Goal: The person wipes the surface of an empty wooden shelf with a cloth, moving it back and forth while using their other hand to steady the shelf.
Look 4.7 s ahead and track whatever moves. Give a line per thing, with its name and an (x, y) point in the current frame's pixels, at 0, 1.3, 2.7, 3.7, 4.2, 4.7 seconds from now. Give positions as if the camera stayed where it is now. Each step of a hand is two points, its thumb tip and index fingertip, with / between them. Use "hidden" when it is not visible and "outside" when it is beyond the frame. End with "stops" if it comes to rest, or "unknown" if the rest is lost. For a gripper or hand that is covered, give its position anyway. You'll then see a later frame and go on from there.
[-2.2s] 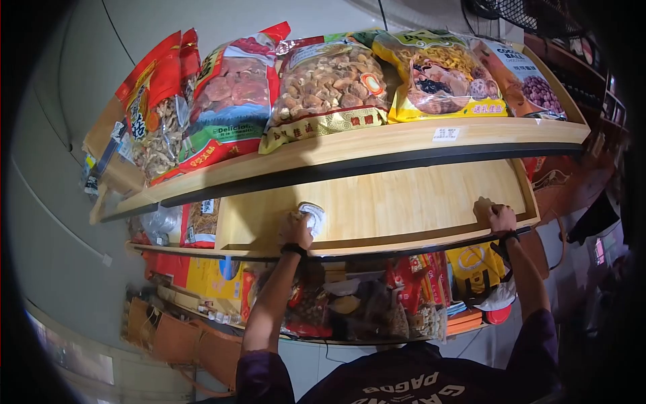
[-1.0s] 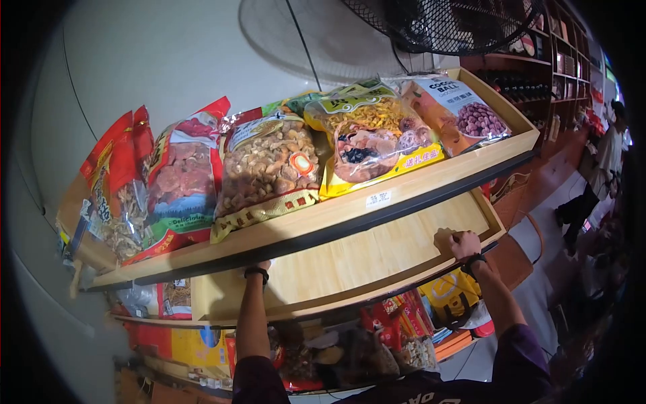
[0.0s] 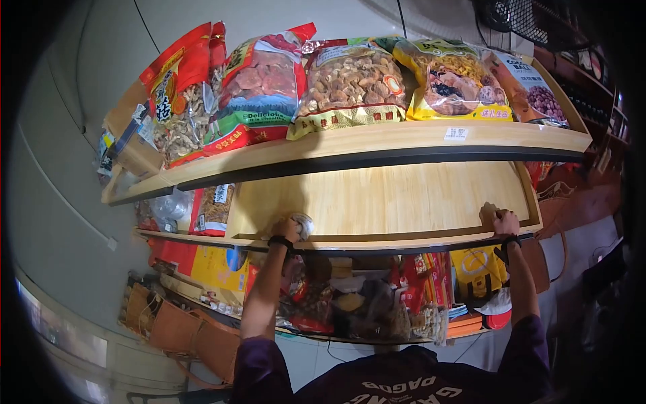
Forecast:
white cleaning cloth: (303, 225) hidden (293, 203) (279, 218) (272, 225) (275, 224)

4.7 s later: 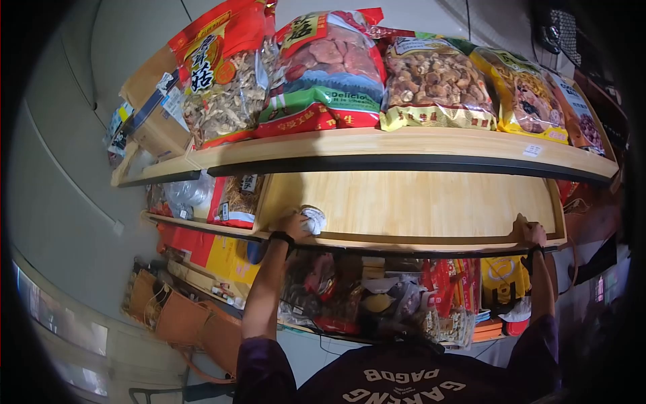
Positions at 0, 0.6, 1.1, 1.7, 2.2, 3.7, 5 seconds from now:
white cleaning cloth: (313, 219) (313, 195) hidden hidden (286, 210) (353, 225) (413, 225)
left hand: (312, 235)/(307, 219) (311, 203)/(306, 193) (306, 183)/(298, 169) (302, 182)/(294, 167) (291, 212)/(282, 201) (349, 235)/(347, 219) (414, 237)/(413, 219)

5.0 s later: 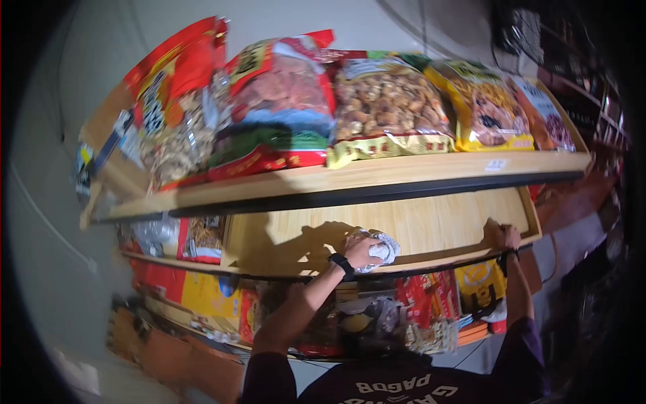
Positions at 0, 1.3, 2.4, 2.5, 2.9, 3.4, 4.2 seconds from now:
white cleaning cloth: (378, 248) (414, 246) hidden hidden (516, 200) (513, 223) (500, 207)
left hand: (380, 260)/(377, 242) (308, 246)/(303, 254) (327, 245)/(320, 246) stops
right hand: (498, 228)/(501, 227) (411, 262)/(407, 261) (509, 192)/(508, 185) (507, 190)/(506, 183) (510, 203)/(507, 191) (518, 235)/(514, 224) (505, 214)/(502, 205)

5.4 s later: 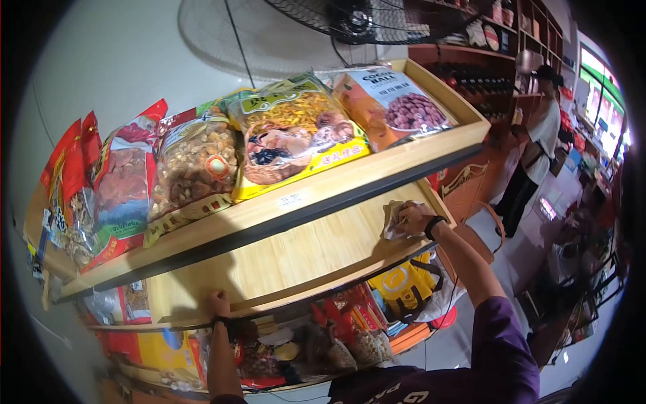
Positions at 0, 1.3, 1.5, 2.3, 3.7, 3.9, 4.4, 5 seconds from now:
white cleaning cloth: (398, 219) hidden hidden (396, 234) hidden hidden (363, 223) (363, 252)
right hand: (398, 229)/(399, 220) (371, 197)/(368, 186) (369, 198)/(367, 187) (398, 243)/(390, 233) (360, 205)/(356, 196) (360, 208)/(357, 198) (366, 237)/(359, 223) (371, 258)/(364, 245)

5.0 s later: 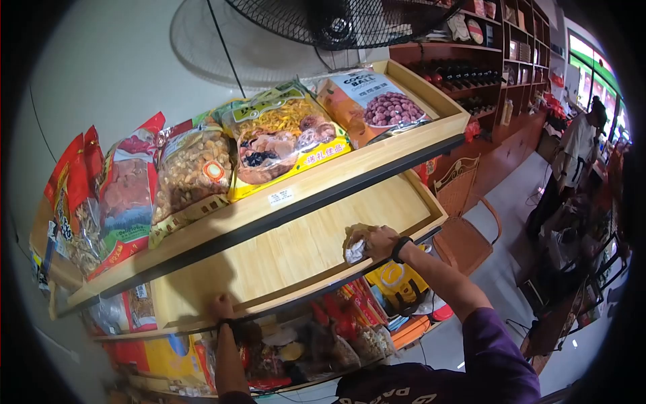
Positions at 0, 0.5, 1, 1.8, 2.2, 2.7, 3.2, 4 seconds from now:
white cleaning cloth: (356, 246) (340, 234) (339, 239) (338, 247) (343, 255) (331, 246) (325, 239) (317, 230)
right hand: (365, 252)/(357, 240) (348, 237)/(343, 224) unknown

